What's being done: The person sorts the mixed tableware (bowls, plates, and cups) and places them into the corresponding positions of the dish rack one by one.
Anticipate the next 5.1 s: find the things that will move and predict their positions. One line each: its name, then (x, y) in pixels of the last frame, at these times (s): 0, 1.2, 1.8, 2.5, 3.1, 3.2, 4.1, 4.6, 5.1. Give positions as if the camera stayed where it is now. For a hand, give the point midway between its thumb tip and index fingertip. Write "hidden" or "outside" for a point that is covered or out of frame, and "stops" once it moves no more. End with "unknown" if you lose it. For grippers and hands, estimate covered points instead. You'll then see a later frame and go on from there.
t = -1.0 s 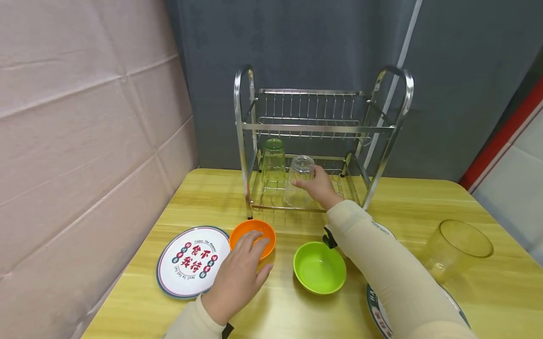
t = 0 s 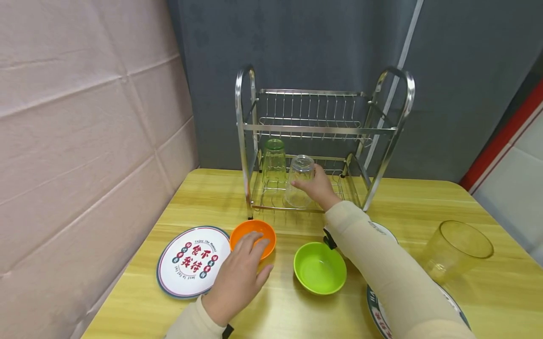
clear colorless tumbler: (300, 181) (300, 180) (300, 176) (301, 172) (301, 168) (302, 167) (301, 164) stops
left hand: (271, 257) (270, 261) (265, 260) (260, 258) (256, 258) stops
right hand: (302, 173) (307, 181) (307, 177) (306, 174) (308, 170) (308, 169) (308, 165) (308, 163) (314, 158)

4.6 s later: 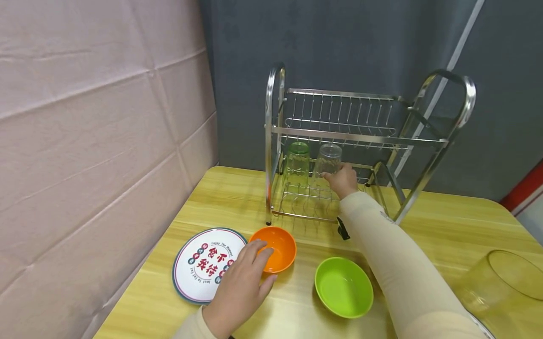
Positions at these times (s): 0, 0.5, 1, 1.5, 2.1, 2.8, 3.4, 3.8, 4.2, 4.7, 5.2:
left hand: (275, 266) (277, 267) (282, 270) (289, 273) (301, 277) (309, 274) (313, 277) (316, 278) (319, 280) stops
right hand: (335, 169) (341, 165) (345, 166) (346, 181) (359, 198) (380, 221) (402, 241) (422, 250) (443, 261) (476, 272) (497, 280)

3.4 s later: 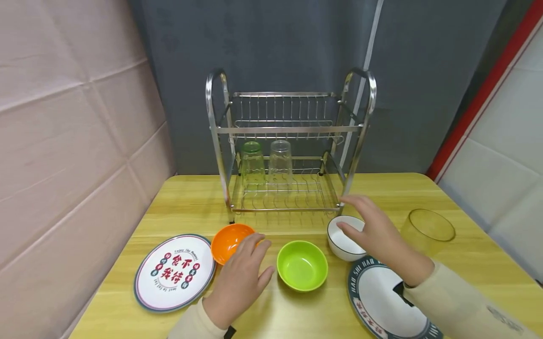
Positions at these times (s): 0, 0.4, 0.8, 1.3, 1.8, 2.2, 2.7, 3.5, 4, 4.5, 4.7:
translucent yellow tumbler: (423, 236) (423, 236) (423, 236) (423, 236) (423, 236) (423, 236) (421, 239) (421, 236) (417, 210) (380, 204) (364, 204)
right hand: (340, 213) (356, 219) (373, 224) (397, 229) (412, 232) (418, 237) (419, 241) (424, 236) (423, 222) (389, 218) (370, 218)

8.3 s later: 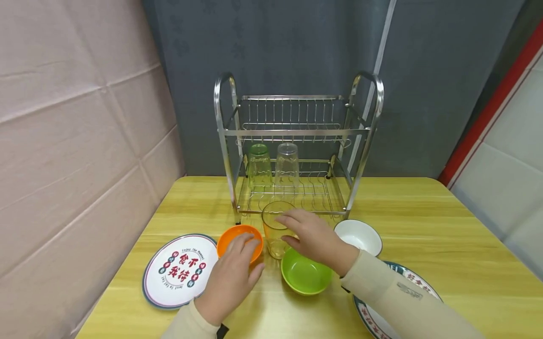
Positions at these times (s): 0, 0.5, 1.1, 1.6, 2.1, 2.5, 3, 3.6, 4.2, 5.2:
translucent yellow tumbler: (278, 230) (278, 230) (278, 230) (278, 230) (279, 230) (278, 229) (275, 228) (268, 219) (268, 212) (280, 214)
left hand: (262, 256) (265, 245) (271, 232) (279, 231) (281, 237) (281, 239) (277, 243) (265, 238) (256, 226) (249, 222)
right hand: (278, 232) (296, 230) (319, 235) (333, 240) (337, 241) (338, 241) (338, 241) (335, 241) (325, 237) (305, 230)

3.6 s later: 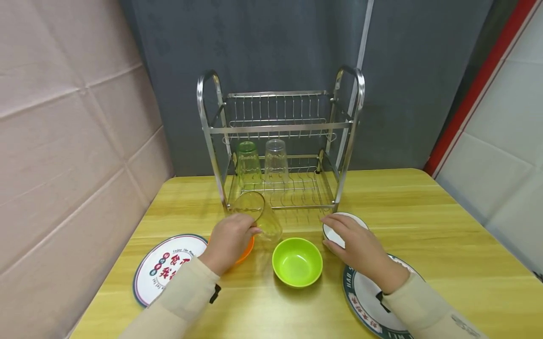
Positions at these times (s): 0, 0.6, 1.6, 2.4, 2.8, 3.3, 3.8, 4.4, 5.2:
translucent yellow tumbler: (259, 216) (259, 208) (270, 209) (278, 209) (280, 211) (281, 212) (285, 211) (290, 208) (307, 188)
left hand: (256, 234) (247, 222) (240, 218) (246, 220) (251, 224) (254, 225) (257, 227) (262, 230) (259, 239)
right hand: (325, 233) (315, 230) (295, 224) (292, 213) (295, 210) (294, 208) (295, 209) (301, 206) (314, 185)

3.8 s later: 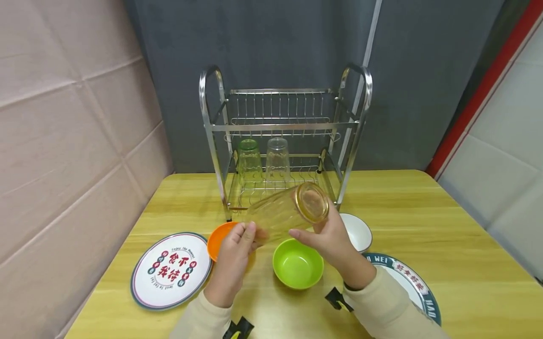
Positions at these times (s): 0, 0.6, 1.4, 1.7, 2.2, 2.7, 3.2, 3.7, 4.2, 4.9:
translucent yellow tumbler: (286, 212) (291, 209) (309, 189) (308, 181) (308, 174) (308, 170) (306, 167) stops
left hand: (257, 228) (262, 231) (259, 240) (258, 242) (257, 245) (256, 247) (257, 250) (257, 251) (255, 251) (252, 251)
right hand: (296, 210) (302, 207) (316, 185) (313, 177) (311, 169) (311, 163) (309, 160) (305, 158) (307, 156) (311, 157)

